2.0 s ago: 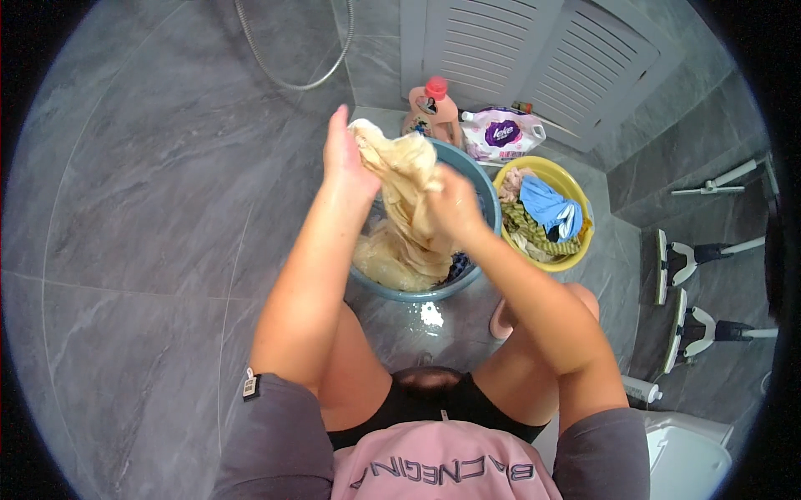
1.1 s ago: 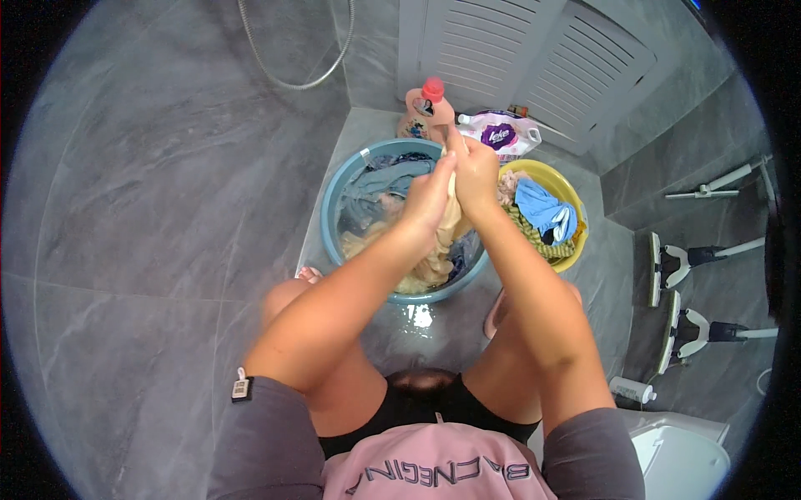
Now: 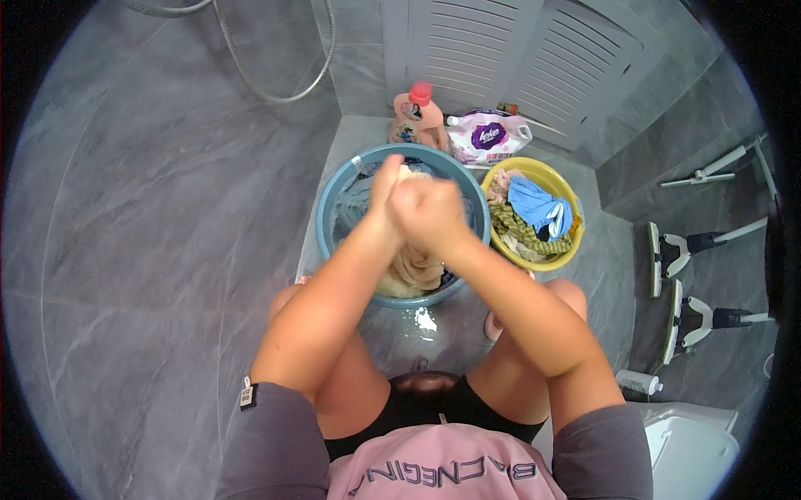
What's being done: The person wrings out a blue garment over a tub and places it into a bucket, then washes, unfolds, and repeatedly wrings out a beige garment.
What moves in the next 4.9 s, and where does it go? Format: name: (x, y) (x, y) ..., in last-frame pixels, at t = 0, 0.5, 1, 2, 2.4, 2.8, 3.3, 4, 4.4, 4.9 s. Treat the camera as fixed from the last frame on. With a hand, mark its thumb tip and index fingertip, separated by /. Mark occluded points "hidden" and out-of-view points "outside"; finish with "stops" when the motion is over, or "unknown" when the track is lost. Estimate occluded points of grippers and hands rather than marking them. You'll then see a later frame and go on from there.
beige garment: (414, 269) (442, 246) (439, 241) (413, 196) (435, 252) (426, 260) (451, 238) (416, 271) (428, 235) (408, 208)
left hand: (402, 157)/(418, 168) (440, 165)/(459, 172) (438, 157)/(459, 166) (359, 124)/(392, 125) (417, 148)/(448, 156) (428, 164)/(446, 171) (438, 160)/(463, 169) (399, 179)/(417, 176) (392, 139)/(424, 142) (352, 126)/(379, 127)
right hand: (399, 189)/(408, 201) (443, 146)/(439, 160) (444, 146)/(444, 161) (475, 151)/(468, 139) (422, 152)/(440, 163) (415, 157)/(430, 176) (445, 147)/(451, 169) (386, 194)/(409, 205) (430, 157)/(433, 168) (444, 184)/(443, 173)

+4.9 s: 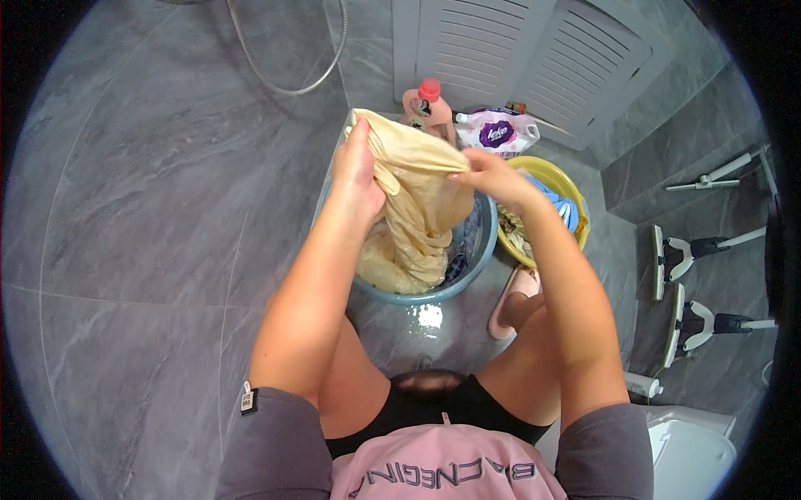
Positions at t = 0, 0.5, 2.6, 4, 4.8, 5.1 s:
beige garment: (414, 204) (431, 261) (418, 263) (457, 241) (429, 251) (421, 277)
left hand: (359, 118)/(386, 121) (421, 157)/(435, 165) (424, 164)/(436, 176) (459, 164)/(474, 175) (409, 141)/(439, 152) (424, 160)/(431, 177)
right hand: (451, 179)/(450, 168) (427, 170)/(435, 176) (396, 182)/(413, 192) (455, 136)/(458, 142) (419, 160)/(431, 181) (406, 198)/(420, 204)

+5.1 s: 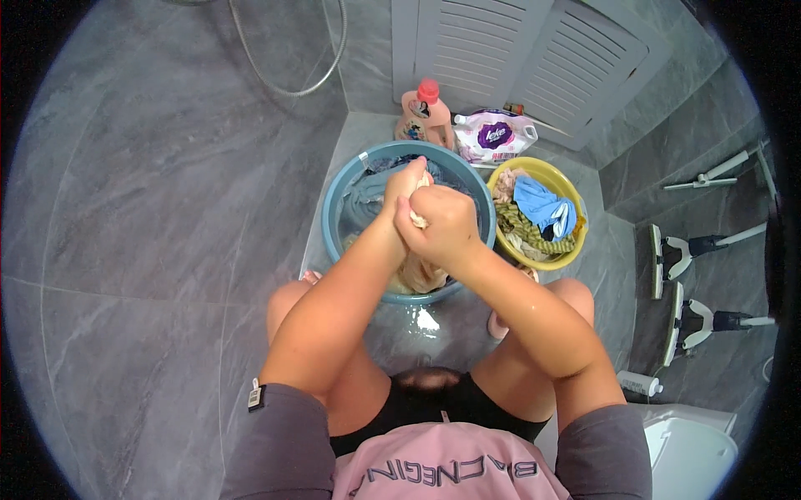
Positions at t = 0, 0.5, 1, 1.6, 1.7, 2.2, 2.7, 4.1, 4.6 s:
beige garment: (422, 274) (427, 219) (441, 213) (415, 236) (425, 224) (407, 271) (446, 253) (450, 252) (411, 276)
left hand: (424, 160)/(432, 177) (428, 146)/(440, 145) (427, 196)/(421, 184) (422, 170)/(431, 169) (432, 180)/(413, 174) (397, 153)/(424, 163) (432, 169)/(450, 174) (438, 158)/(458, 166) (423, 166)/(438, 174)
right hand: (407, 196)/(420, 202) (442, 156)/(446, 134) (499, 139)/(498, 132) (430, 164)/(423, 167) (466, 137)/(454, 154) (400, 192)/(407, 185) (437, 164)/(440, 165) (437, 166)/(453, 182) (408, 191)/(422, 199)

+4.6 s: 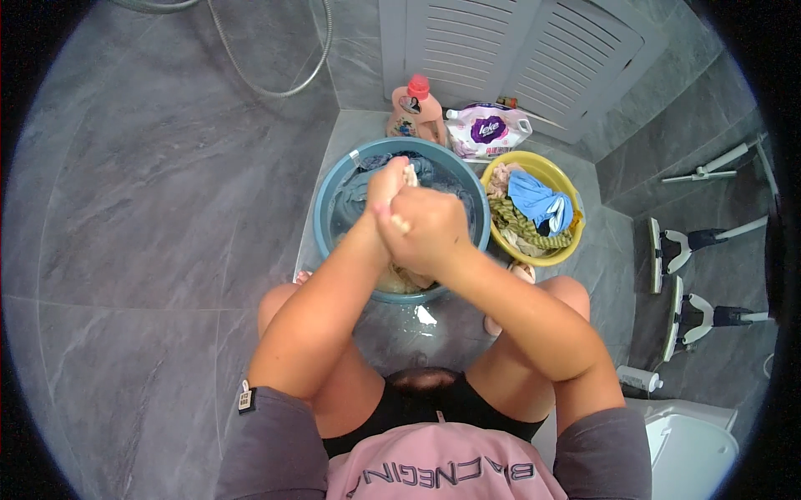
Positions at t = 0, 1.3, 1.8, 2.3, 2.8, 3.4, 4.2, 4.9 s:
beige garment: (404, 278) (402, 220) (424, 210) (419, 194) (416, 184) (416, 182) (413, 217) (422, 251)
left hand: (416, 165)/(431, 172) (397, 130)/(410, 122) (426, 156)/(429, 153) (394, 125)/(419, 126) (367, 136)/(416, 135) (329, 125)/(374, 116) (400, 146)/(376, 148) (404, 150)/(425, 162)
right hand: (399, 191)/(414, 199) (431, 219)/(427, 182) (465, 153)/(455, 143) (482, 148)/(467, 124) (462, 142)/(436, 143) (507, 130)/(481, 119) (493, 112)/(478, 115) (401, 162)/(416, 174)

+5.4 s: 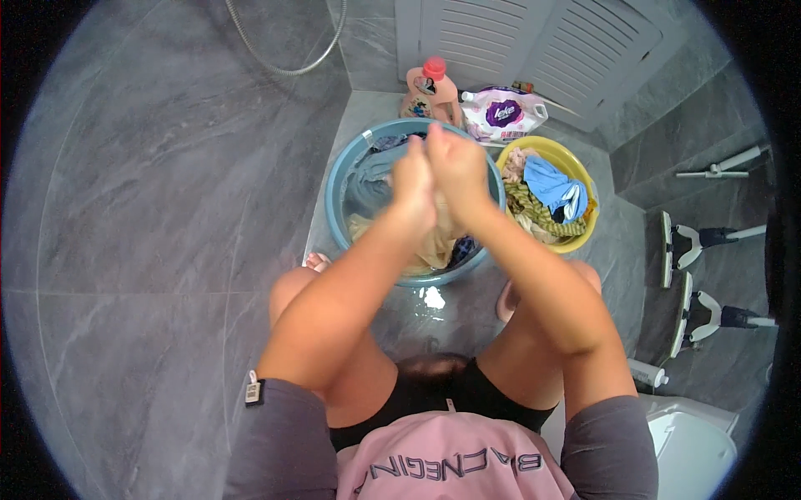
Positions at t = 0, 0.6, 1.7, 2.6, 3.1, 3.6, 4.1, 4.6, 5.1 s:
beige garment: (434, 240) (419, 258) (463, 218) (448, 221) (455, 207) (439, 222) (422, 191) (434, 201) (402, 256)
left hand: (406, 142)/(426, 161) (408, 135)/(424, 148) (447, 135)/(466, 147) (435, 136)/(452, 147) (407, 109)/(467, 146) (470, 180)/(466, 156) (393, 119)/(414, 118) (408, 114)/(446, 137) (400, 141)/(416, 157)
right hand: (428, 134)/(434, 162) (413, 173)/(422, 187) (460, 122)/(468, 137) (451, 130)/(462, 145) (487, 98)/(473, 112) (467, 144)/(448, 153) (533, 100)/(475, 116) (451, 136)/(453, 137) (385, 184)/(400, 192)

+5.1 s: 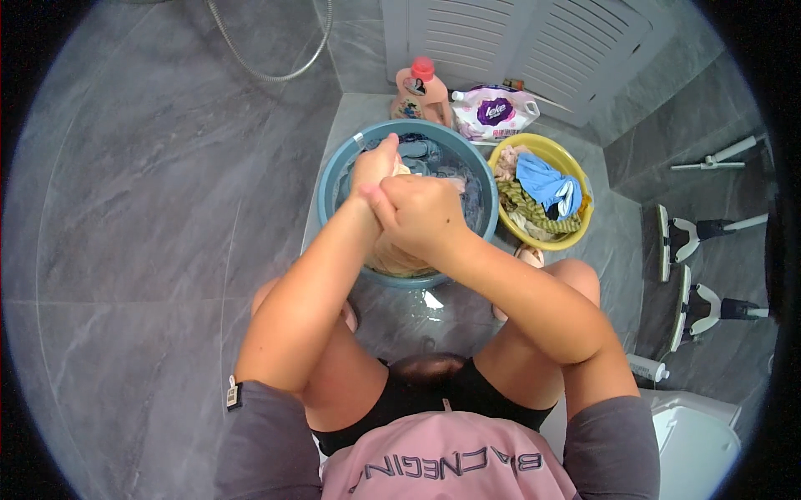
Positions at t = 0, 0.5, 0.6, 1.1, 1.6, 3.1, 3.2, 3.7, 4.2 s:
beige garment: (397, 256) (430, 242) (413, 254) (413, 202) (423, 186) (417, 185) (416, 186) (420, 186) (409, 179)
left hand: (395, 140)/(411, 157) (417, 149)/(438, 160) (410, 150)/(435, 163) (381, 100)/(415, 113) (434, 198)/(427, 154) (345, 145)/(337, 138) (349, 151)/(342, 146) (388, 216)/(381, 219) (311, 156)/(313, 155)
right hand: (377, 184)/(393, 191) (414, 147)/(419, 172) (401, 163)/(411, 180) (429, 157)/(431, 124) (462, 136)/(455, 108) (468, 145)/(479, 135) (466, 151)/(479, 139) (471, 190)/(464, 191) (503, 146)/(497, 139)

